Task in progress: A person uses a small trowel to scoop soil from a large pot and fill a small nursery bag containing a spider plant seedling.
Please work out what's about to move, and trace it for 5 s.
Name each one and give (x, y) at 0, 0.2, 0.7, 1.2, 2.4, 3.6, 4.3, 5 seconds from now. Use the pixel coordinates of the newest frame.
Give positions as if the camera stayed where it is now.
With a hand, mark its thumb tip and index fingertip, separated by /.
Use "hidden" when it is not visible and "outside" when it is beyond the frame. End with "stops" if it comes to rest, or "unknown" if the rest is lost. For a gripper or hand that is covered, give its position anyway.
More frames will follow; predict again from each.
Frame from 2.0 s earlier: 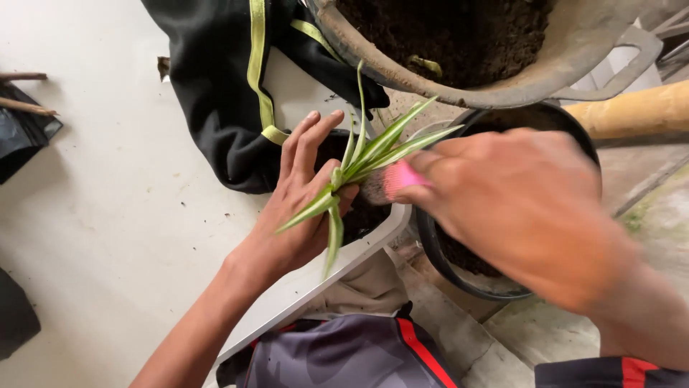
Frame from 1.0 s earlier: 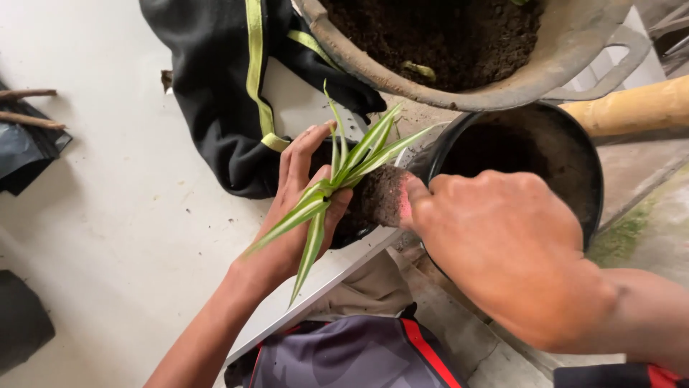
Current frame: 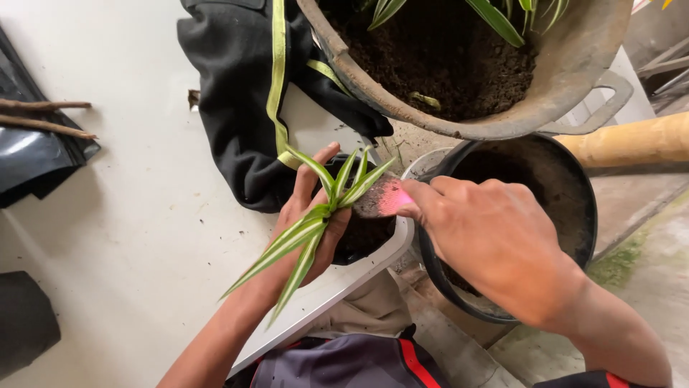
bright pink trowel: (388, 198) (382, 193) (396, 214) (406, 210) (365, 192) (426, 193) (403, 196) (393, 184)
spider plant seedling: (328, 210) (328, 209) (315, 215) (338, 212) (351, 264) (342, 226) (336, 189) (336, 232)
small black nursery bag: (357, 226) (359, 223) (347, 210) (356, 205) (347, 209) (363, 205) (356, 217) (355, 220)
left hand: (345, 203)/(348, 191) (342, 204)/(346, 191) (335, 203)/(328, 154) (349, 209)/(345, 209) (376, 273)/(365, 247) (349, 216)/(359, 193) (371, 186)/(363, 161) (375, 232)/(346, 167)
right hand: (413, 211)/(401, 179) (421, 205)/(400, 182) (414, 240)/(405, 196) (420, 241)/(413, 186) (378, 213)/(361, 163) (449, 218)/(436, 175) (394, 227)/(400, 228) (381, 215)/(402, 221)

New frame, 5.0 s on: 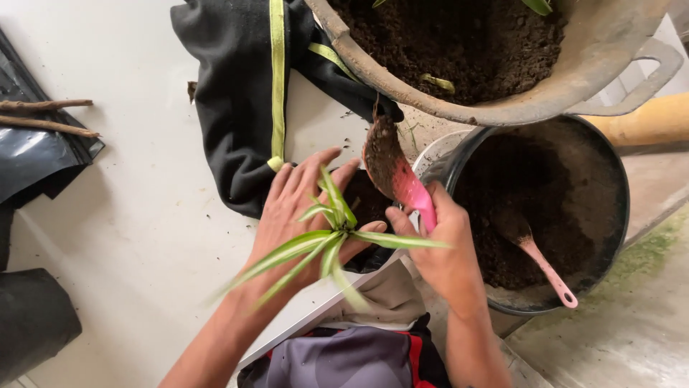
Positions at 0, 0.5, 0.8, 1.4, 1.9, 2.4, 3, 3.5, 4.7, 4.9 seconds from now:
bright pink trowel: (401, 178) (394, 162) (393, 169) (382, 158) (381, 157) (393, 235) (368, 199) (373, 209) (463, 40) (449, 37)
spider plant seedling: (340, 232) (335, 223) (327, 217) (326, 236) (344, 253) (326, 264) (336, 264) (332, 271) (333, 237) (351, 220)
small black nursery bag: (361, 219) (366, 217) (359, 217) (362, 225) (363, 220) (355, 213) (353, 217) (349, 218) (367, 209) (367, 194)
left hand: (381, 231)/(350, 162) (373, 212)/(336, 160) (368, 213)/(343, 151) (359, 217)/(338, 174) (368, 233)/(364, 225) (341, 260)/(346, 248) (353, 260)/(351, 252) (350, 260)/(349, 253) (372, 213)/(358, 217) (376, 207)/(355, 217)
right hand: (388, 211)/(412, 217) (384, 194)/(415, 197) (393, 192)/(413, 200) (389, 188)/(403, 182) (389, 188)/(407, 165) (448, 268)/(414, 238) (420, 228)/(388, 194) (429, 235)/(390, 200) (495, 57)/(485, 42) (474, 51)/(473, 58)

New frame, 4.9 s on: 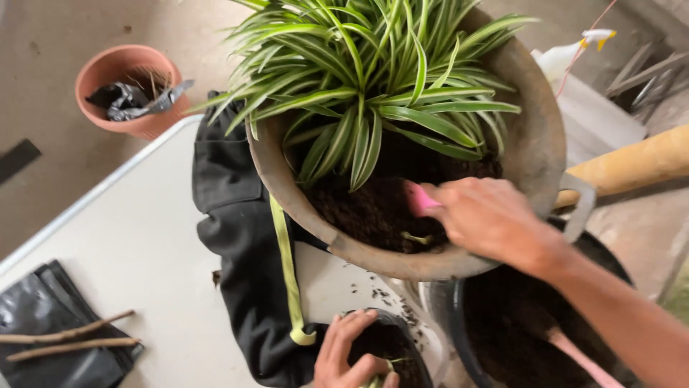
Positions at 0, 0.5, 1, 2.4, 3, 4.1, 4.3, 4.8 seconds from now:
bright pink trowel: (415, 198) (416, 205) (397, 180) (448, 271) (409, 346) (428, 360) (394, 366) (401, 360)
spider plant seedling: (374, 383) (383, 367) (373, 375) outside outside outside outside outside
small black nursery bag: (382, 350) (378, 346) (378, 347) (370, 376) (372, 381) (370, 378) (370, 382) (373, 387)
left hand: (393, 366)/(376, 375) (390, 358)/(378, 373) (389, 361)/(377, 373) outside outside outside outside outside
right hand: (436, 208)/(438, 208) (435, 215)/(427, 212) (413, 192)/(416, 192) (484, 286)/(465, 249) (441, 369)/(424, 337) (473, 380)/(450, 337) (444, 370)/(412, 332) (459, 367)/(417, 349)

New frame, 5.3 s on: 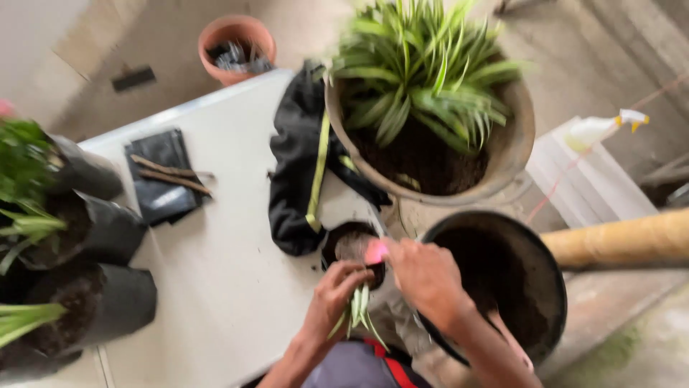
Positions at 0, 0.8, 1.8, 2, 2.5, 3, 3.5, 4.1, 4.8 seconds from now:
bright pink trowel: (370, 250) (370, 245) (370, 253) (373, 252) (373, 254) (374, 252) (372, 253) (367, 248) (355, 242)
spider plant seedling: (358, 302) hidden (364, 287) (362, 283) (360, 290) (356, 290) (345, 283) (346, 280) (344, 271)
left hand: (361, 283)/(371, 275) (377, 265)/(384, 267) (374, 288)/(378, 274) (377, 283)/(377, 274) (371, 287)/(373, 277) (369, 275)/(365, 268) (361, 265)/(348, 250) (365, 263)/(343, 234) (362, 257)/(340, 224)
right hand: (395, 257)/(388, 249) (378, 250)/(371, 245) (383, 264)/(376, 249) (386, 265)/(383, 248) (393, 266)/(390, 242) (391, 258)/(389, 240) (388, 259)/(387, 241) (385, 253)/(378, 237) (369, 242)/(364, 233)

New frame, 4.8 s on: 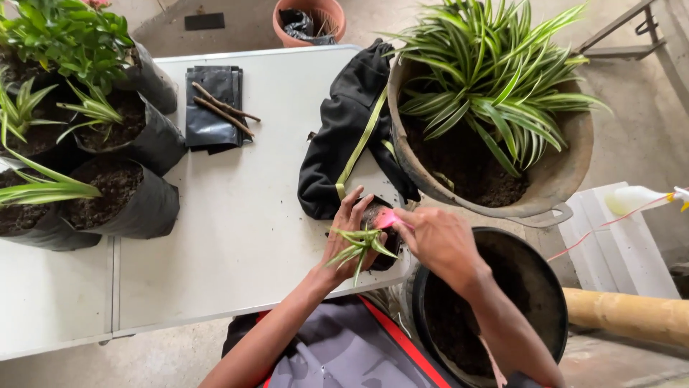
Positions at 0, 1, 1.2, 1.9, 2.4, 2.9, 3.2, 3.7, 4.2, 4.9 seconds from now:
bright pink trowel: (383, 219) (387, 215) (385, 215) (387, 214) (400, 198) (404, 222) (410, 222) (404, 237) (408, 243) (407, 218)
spider plant seedling: (364, 242) (373, 244) (378, 236) (377, 239) (364, 227) (364, 232) (367, 223) (366, 216) (359, 220) (361, 225)
left hand: (385, 235)/(374, 198) (385, 243)/(376, 197) (387, 236)/(376, 197) (392, 241)/(379, 192) (377, 227)/(372, 193) (377, 226)/(377, 195) (383, 219)/(384, 217) (382, 207)/(376, 221) (380, 210)/(376, 214) (383, 217)/(378, 226)
right hand: (398, 221)/(394, 214) (401, 215)/(397, 209) (395, 212)/(390, 210) (397, 221)/(393, 215) (420, 215)/(414, 198) (424, 237)/(424, 231) (425, 230)/(429, 227) (420, 244)/(419, 237) (422, 248)/(412, 235) (431, 228)/(417, 217)

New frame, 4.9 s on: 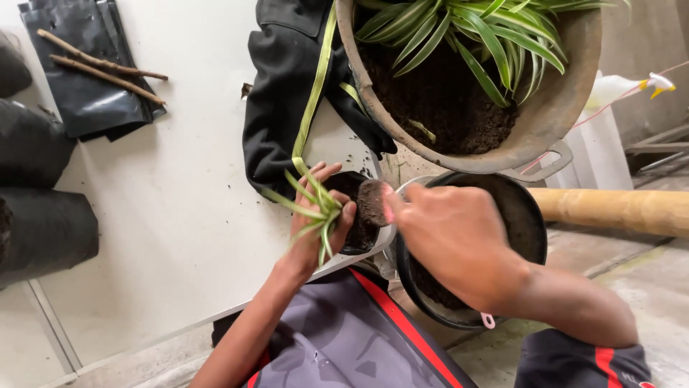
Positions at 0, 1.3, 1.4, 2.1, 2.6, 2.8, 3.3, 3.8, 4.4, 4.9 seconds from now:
bright pink trowel: (382, 203) (343, 195) (339, 196) (431, 154) (473, 115) (451, 107) (441, 110) (457, 87) (420, 179) (384, 192)
spider plant seedling: (328, 216) (355, 261) (358, 261) (357, 243) (341, 214) (347, 213) (343, 208) (343, 212) (326, 211) (325, 212)
small black nursery bag: (353, 213) (328, 200) (330, 199) (348, 194) (356, 204) stops
left hand: (353, 203)/(349, 210) (368, 247)/(367, 246) (360, 242)/(368, 245) (375, 221)/(369, 220) (364, 199)/(365, 181) (363, 196)/(365, 180) (361, 196)/(365, 181) (362, 199)/(355, 205) (347, 201)/(344, 207) (349, 201)/(342, 205)
right hand: (414, 214)/(395, 200) (371, 199)/(350, 186) (368, 201)/(354, 192) (457, 173)/(464, 143) (492, 133)/(486, 124) (465, 121)/(463, 118) (455, 123)/(449, 120) (476, 106)/(477, 95) (446, 199)/(444, 177) (404, 221)/(400, 210)

